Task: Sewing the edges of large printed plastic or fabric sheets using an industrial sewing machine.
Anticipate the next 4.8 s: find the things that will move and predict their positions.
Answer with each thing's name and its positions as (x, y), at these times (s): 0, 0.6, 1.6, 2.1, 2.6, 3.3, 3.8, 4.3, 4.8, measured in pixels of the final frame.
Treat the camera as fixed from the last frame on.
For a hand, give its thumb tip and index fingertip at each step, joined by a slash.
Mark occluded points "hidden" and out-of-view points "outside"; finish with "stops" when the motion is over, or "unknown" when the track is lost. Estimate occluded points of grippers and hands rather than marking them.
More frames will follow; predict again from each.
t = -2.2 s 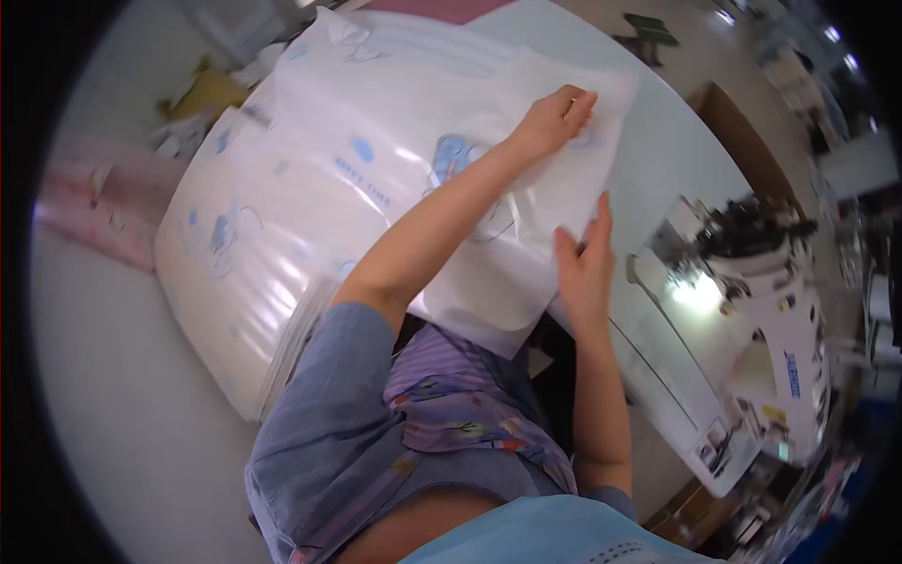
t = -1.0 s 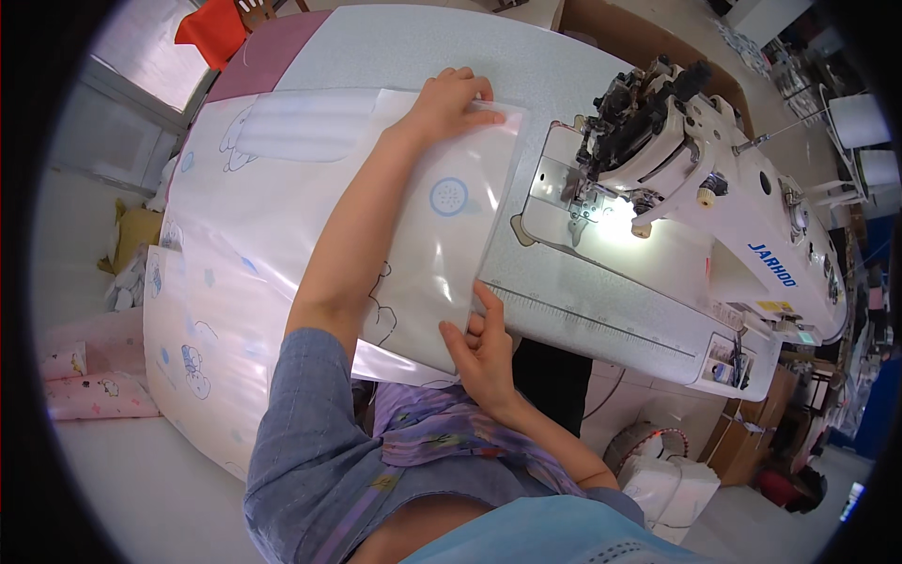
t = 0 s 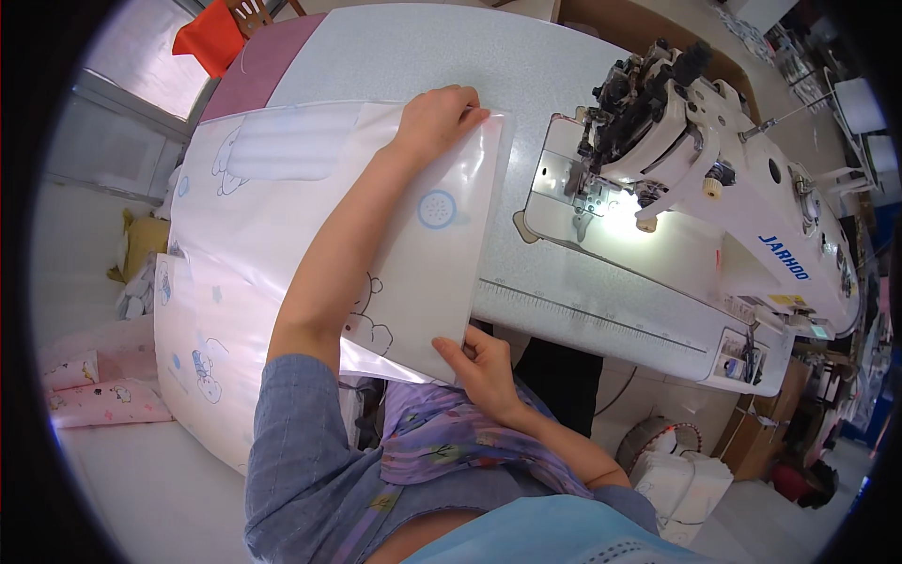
white plastic sheet with cartoon print: (303, 233) (367, 262) (381, 264) (379, 242) (385, 258) (375, 267) (376, 263) (379, 256) (388, 215)
left hand: (481, 113)/(467, 112) (554, 243)/(559, 205) (548, 267)/(559, 240) (547, 229)/(557, 197) (258, 320)/(256, 320) (265, 341)/(282, 325) (233, 343)/(244, 329) (237, 344)/(247, 331) (241, 294)/(245, 286)
right hand: (438, 345)/(436, 334) (467, 420)/(457, 383) (496, 397)/(500, 361) (506, 358)/(515, 321) (490, 383)/(499, 352) (502, 391)/(520, 366) (501, 401)/(497, 383) (504, 400)/(528, 367) (521, 351)/(539, 304)

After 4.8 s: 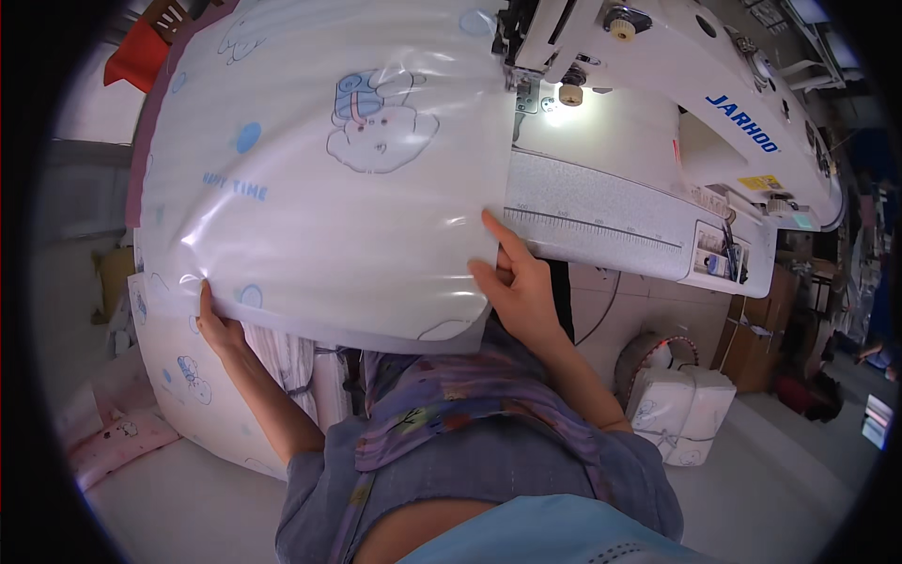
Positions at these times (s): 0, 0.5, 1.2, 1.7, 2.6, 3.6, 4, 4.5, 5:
white plastic sheet with cartoon print: (324, 162) (331, 111) (320, 65) (294, 209) (329, 205) (360, 216) (340, 228) (341, 223) (350, 178)
left hand: (205, 283)/(208, 275) (202, 211)/(199, 209) (215, 177)/(200, 181) (355, 341)/(368, 336) (502, 173)/(502, 125) (265, 314)/(264, 297) (253, 348)/(253, 326) (205, 349)/(213, 332) (214, 312)/(215, 301)
right hand: (478, 269)/(488, 216) (498, 191)/(498, 170) (478, 176)/(487, 126) (470, 268)/(475, 240) (446, 346)/(437, 318) (451, 332)/(450, 313) (463, 340)/(454, 314) (465, 342)/(462, 341) (473, 301)/(467, 295)

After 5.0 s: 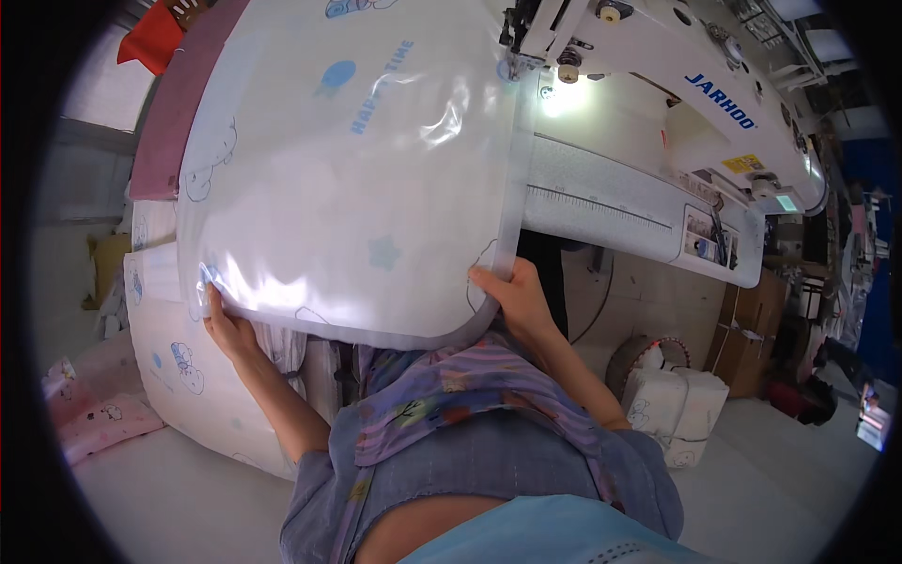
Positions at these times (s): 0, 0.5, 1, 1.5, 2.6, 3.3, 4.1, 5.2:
white plastic sheet with cartoon print: (359, 155) (357, 142) (360, 91) (367, 50) (326, 119) (334, 146) (344, 106) (338, 142)
left hand: (211, 286)/(212, 275) (206, 265)/(212, 256) (213, 204)/(210, 200) (231, 122)/(216, 134) (456, 246)/(463, 233) (505, 165)/(505, 114) (443, 247)/(458, 207) (449, 295)/(473, 275)
right hand: (474, 273)/(467, 269) (481, 279)/(501, 228) (496, 208)/(505, 177) (468, 173)/(474, 120) (386, 241)/(383, 226) (450, 285)/(446, 267) (450, 286)/(445, 280) (739, 16)/(736, 41)

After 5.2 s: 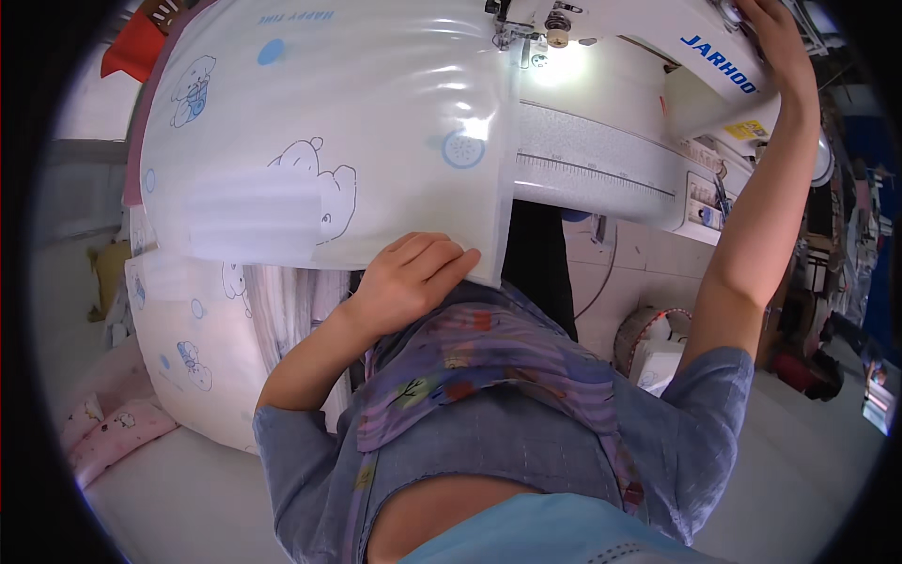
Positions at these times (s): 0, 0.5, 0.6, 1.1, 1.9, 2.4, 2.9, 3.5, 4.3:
white plastic sheet with cartoon print: (324, 127) (320, 110) (321, 103) (333, 56) outside (353, 5) (314, 161) (313, 167) (308, 171)
left hand: (446, 274)/(469, 252) (458, 282)/(485, 259) (455, 279)/(482, 256) (452, 195)/(480, 172) (458, 71)/(488, 59) (281, 61)/(318, 23) (395, 260)/(385, 254) (476, 82)/(500, 56) (486, 96)/(499, 66)
right hand: outside/(732, 8) (510, 117)/(505, 87) (506, 111)/(506, 75) (504, 118)/(507, 78) (513, 111)/(510, 78) (511, 117)/(510, 86) (403, 226)/(390, 218) (423, 256)/(422, 221) (447, 239)/(464, 156)

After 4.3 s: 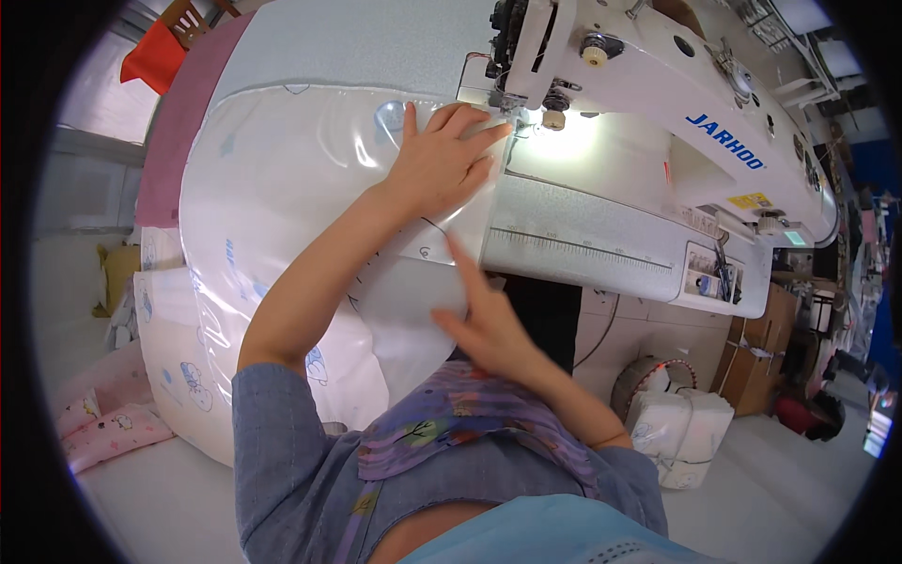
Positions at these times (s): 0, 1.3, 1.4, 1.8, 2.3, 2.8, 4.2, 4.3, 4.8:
white plastic sheet with cartoon print: (310, 233) (334, 206) (336, 212) (346, 214) (478, 282) (487, 282) (441, 219) (434, 205) (395, 188)
left hand: (485, 163)/(499, 130) (474, 140)/(499, 132) (468, 127)/(493, 126) (469, 110)/(489, 112) (490, 171)/(493, 130) (504, 175)/(496, 130) (323, 339)/(319, 321) (290, 319)/(289, 302) (235, 108)/(203, 101)
right hand: (440, 311)/(458, 231) (461, 306)/(460, 270) (463, 305)/(461, 267) (457, 315)/(454, 280) (650, 192)/(631, 173) (543, 248)/(521, 201) (545, 180)/(525, 151) (542, 187)/(526, 157) (492, 178)/(500, 146)

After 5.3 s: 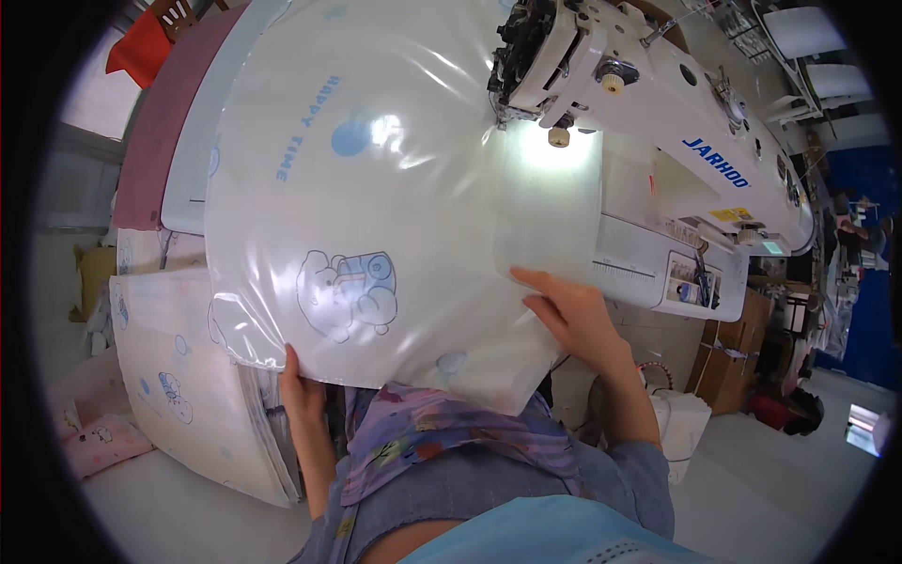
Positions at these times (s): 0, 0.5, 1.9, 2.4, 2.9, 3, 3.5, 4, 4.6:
white plastic sheet with cartoon print: (395, 211) (394, 175) (419, 113) (436, 67) (430, 35) (428, 39) (344, 108) (328, 110) (353, 56)
left hand: (286, 346)/(296, 331) (255, 301)/(257, 288) (403, 284)/(431, 269) (364, 126)/(373, 129) (457, 101)/(473, 99) (456, 110)/(482, 105) (477, 188)/(490, 154) (482, 209)/(493, 165) (450, 162)/(490, 162)
right hand: (529, 303)/(518, 269) (552, 235)/(540, 221) (529, 203)/(511, 172) (509, 199)/(503, 161) (519, 178)/(521, 144) (535, 170)/(537, 140) (537, 142)/(550, 134) (546, 131)/(552, 107) (589, 78)/(612, 50)

